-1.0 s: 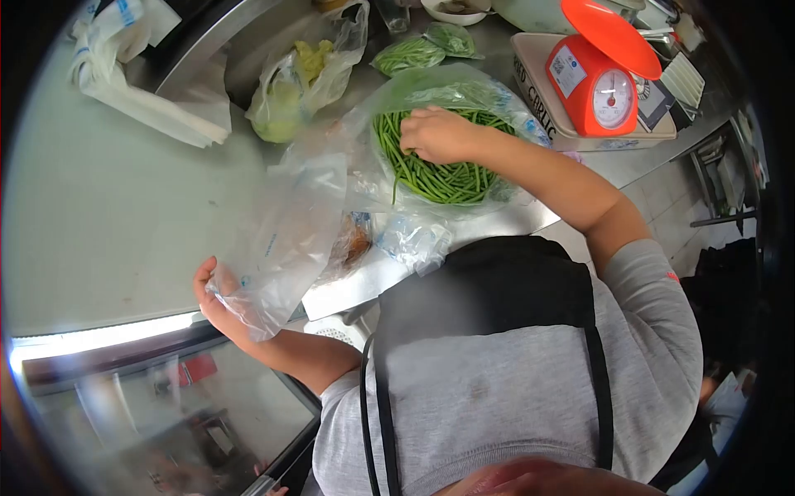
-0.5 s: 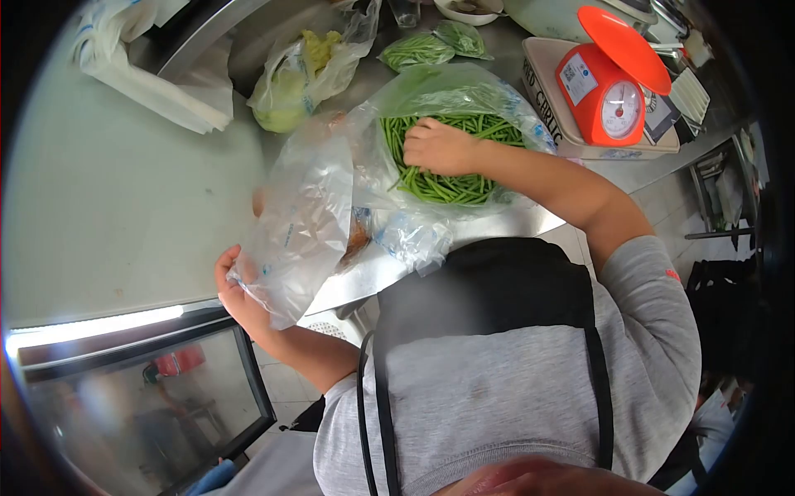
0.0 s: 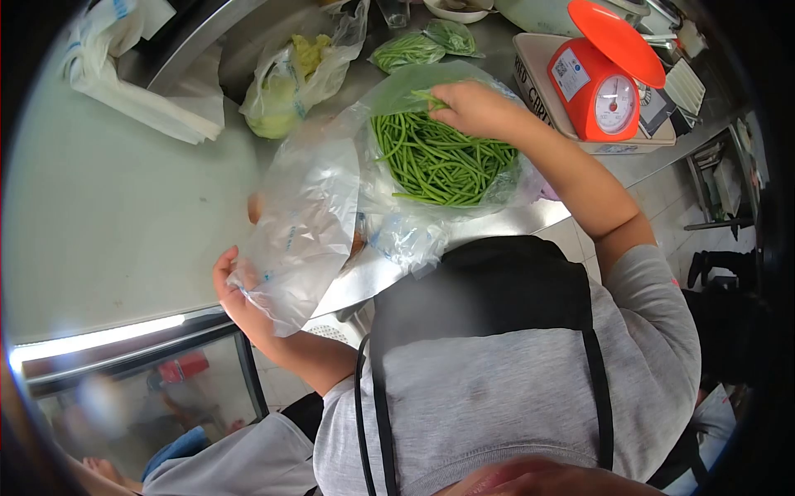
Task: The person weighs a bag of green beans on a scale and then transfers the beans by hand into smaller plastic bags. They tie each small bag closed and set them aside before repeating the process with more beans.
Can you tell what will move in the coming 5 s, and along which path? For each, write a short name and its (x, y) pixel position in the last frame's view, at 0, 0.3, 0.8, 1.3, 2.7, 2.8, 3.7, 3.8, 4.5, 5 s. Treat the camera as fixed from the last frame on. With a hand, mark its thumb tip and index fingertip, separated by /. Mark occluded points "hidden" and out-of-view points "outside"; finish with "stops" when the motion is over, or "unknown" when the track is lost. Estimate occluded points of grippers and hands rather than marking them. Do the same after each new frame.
small clear plastic bag: (302, 232) (342, 200) (286, 290) (342, 213) (404, 165) (405, 166) (395, 131) (395, 144) (432, 57) (480, 207)
handful of green beans: hidden hidden (466, 133) (466, 140) (470, 124) (484, 119) (448, 148) (444, 177) (467, 75) hidden
left hand: (235, 263)/(239, 249) (296, 249)/(281, 234) (284, 262)/(277, 240) (292, 248)/(289, 229) (388, 139)/(389, 136) (391, 137)/(389, 133) (434, 151)/(433, 123) (446, 157)/(448, 131) (457, 170)/(451, 162) (510, 223)/(494, 193)
right hand: (436, 117)/(439, 108) (441, 163)/(432, 132) (459, 144)/(456, 123) (460, 147)/(458, 126) (446, 157)/(437, 127) (457, 168)/(445, 135) (437, 169)/(423, 142) (430, 193)/(418, 164) (438, 97)/(433, 93) (436, 189)/(431, 180)

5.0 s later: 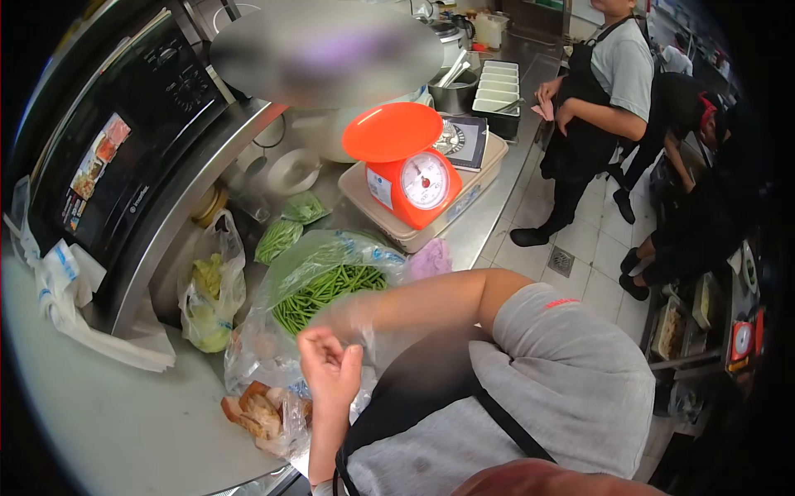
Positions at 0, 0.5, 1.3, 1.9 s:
small clear plastic bag: (335, 347) (331, 361) (285, 351) (296, 341)
handful of green beans: hidden hidden (283, 364) (300, 352)
left hand: (363, 344)/(339, 333) (303, 343)/(302, 340) (259, 366)/(241, 355) (270, 327)/(262, 325)
right hand: (320, 346)/(318, 340) (351, 350)/(355, 345) (327, 269)/(318, 259) (332, 273)/(319, 263)

